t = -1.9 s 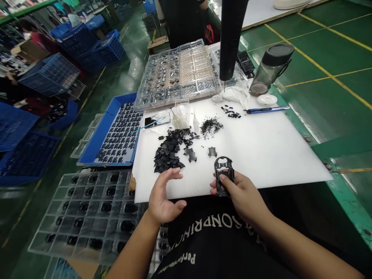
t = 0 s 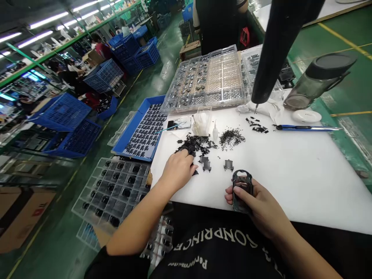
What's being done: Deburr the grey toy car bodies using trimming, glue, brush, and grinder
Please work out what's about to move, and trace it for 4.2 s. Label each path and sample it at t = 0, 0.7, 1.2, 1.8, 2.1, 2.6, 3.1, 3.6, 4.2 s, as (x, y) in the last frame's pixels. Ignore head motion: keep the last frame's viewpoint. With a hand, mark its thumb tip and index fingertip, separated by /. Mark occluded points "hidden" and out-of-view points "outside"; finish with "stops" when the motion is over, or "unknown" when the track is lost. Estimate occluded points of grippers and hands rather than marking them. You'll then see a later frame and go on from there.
grey toy car body: (242, 190) (240, 190) (239, 191) (229, 199) (229, 200) (242, 206) (236, 203) (228, 201) (227, 201)
small white glue bottle: (215, 134) (215, 134) (215, 134) (215, 134) (215, 134) (215, 133) (198, 157) (187, 169) (212, 181)
left hand: (195, 165)/(192, 163) (208, 195)/(211, 191) (205, 188)/(208, 186) (225, 183)/(227, 183) (225, 185)/(224, 178) (218, 137)/(210, 130) (194, 148)/(198, 145) (193, 174)/(185, 166) (222, 189)/(215, 177)
right hand: (235, 184)/(234, 185) (232, 184)/(234, 186) (231, 184)/(233, 176) (221, 193)/(220, 178) (222, 193)/(221, 179) (239, 182)/(232, 182) (233, 180)/(227, 179) (226, 180)/(221, 181) (224, 180)/(220, 181)

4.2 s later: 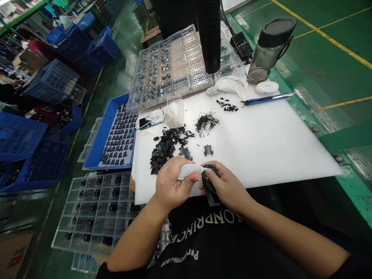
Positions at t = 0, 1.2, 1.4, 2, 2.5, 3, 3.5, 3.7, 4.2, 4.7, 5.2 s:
small white glue bottle: (189, 170) (177, 177) (180, 178) (184, 178) (159, 183) (140, 125) (129, 122) (150, 148) (177, 159) (172, 164) (169, 163)
thin wooden pick: hidden hidden hidden hidden hidden hidden (155, 118) (190, 151) (198, 159) (194, 163) (193, 162)
left hand: (200, 176)/(194, 166) (186, 185)/(181, 169) (190, 185)/(185, 171) (195, 184)/(190, 170) (168, 184)/(161, 175) (154, 126)/(148, 124) (146, 114)/(146, 116) (168, 139)/(168, 141) (191, 156)/(190, 155) (185, 159)/(185, 158) (186, 159)/(186, 157)

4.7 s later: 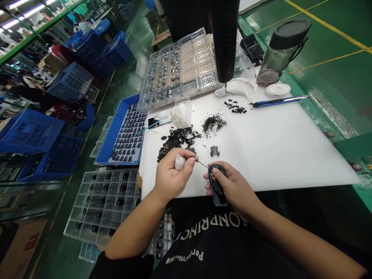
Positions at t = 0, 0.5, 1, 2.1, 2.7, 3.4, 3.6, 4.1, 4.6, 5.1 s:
grey toy car body: (219, 185) (218, 185) (218, 185) (219, 185) (221, 187) (222, 187) (224, 186) (235, 184) (245, 181) (248, 174)
small white glue bottle: (180, 162) (177, 162) (180, 163) (146, 107) (192, 124) (195, 124) stops
thin blue brush: (152, 126) (152, 126) (152, 126) (152, 126) (152, 126) (152, 126) (152, 126) (149, 122) (149, 120) (137, 130)
left hand: (192, 159)/(192, 157) (193, 158)/(192, 157) (194, 159)/(193, 158) (155, 104)/(156, 106) (193, 125)/(193, 124) (191, 127)/(186, 120) (157, 133)/(157, 133) (136, 122)/(140, 124) (136, 117)/(141, 122) (119, 129)/(127, 133)
right hand: (211, 166)/(209, 167) (212, 165)/(209, 166) (213, 166)/(210, 166) (214, 165)/(211, 167) (214, 165)/(211, 166) (214, 165)/(211, 166) (217, 163)/(215, 164) (229, 162)/(226, 159) (235, 165)/(233, 156) (242, 154)/(236, 154)

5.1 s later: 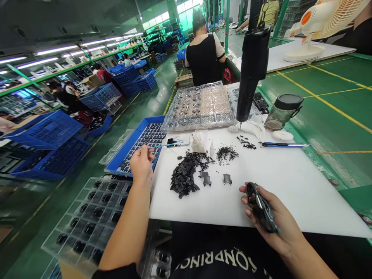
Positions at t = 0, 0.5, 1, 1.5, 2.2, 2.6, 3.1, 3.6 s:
grey toy car body: (261, 207) (234, 204) (231, 205) stops
thin blue brush: (160, 146) (177, 183) (194, 191) (197, 191) (196, 194) (197, 193) (196, 195) (192, 193)
left hand: (147, 143)/(151, 147) (154, 181)/(158, 180) (177, 189)/(179, 189) (178, 189)/(180, 189) (179, 196)/(181, 193) (181, 194)/(183, 192) (179, 196)/(179, 195) (173, 194)/(175, 190)
right hand: (255, 186)/(249, 185) (232, 186)/(217, 184) stops

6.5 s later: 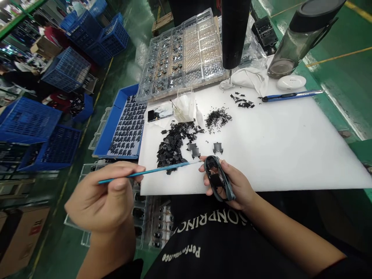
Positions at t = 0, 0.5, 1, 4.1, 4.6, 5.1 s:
grey toy car body: (219, 178) (225, 175) (245, 177) hidden (282, 185) (256, 173)
thin blue brush: (151, 170) (153, 134) (154, 120) stops
right hand: (220, 159)/(203, 158) (229, 157)/(212, 153) (254, 157)/(235, 150) unknown

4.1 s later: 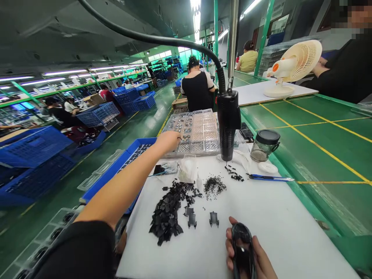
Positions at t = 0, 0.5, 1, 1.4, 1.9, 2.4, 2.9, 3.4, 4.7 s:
grey toy car body: hidden (272, 278) (247, 258) (238, 265) outside outside outside (236, 259) (234, 261)
left hand: (180, 143)/(180, 143) (229, 219)/(231, 218) (202, 241)/(207, 238) (193, 251)/(199, 248) (212, 249)/(217, 254) (214, 250)/(219, 252) (204, 238)/(206, 232) (187, 207)/(187, 208) (195, 220)/(197, 217)

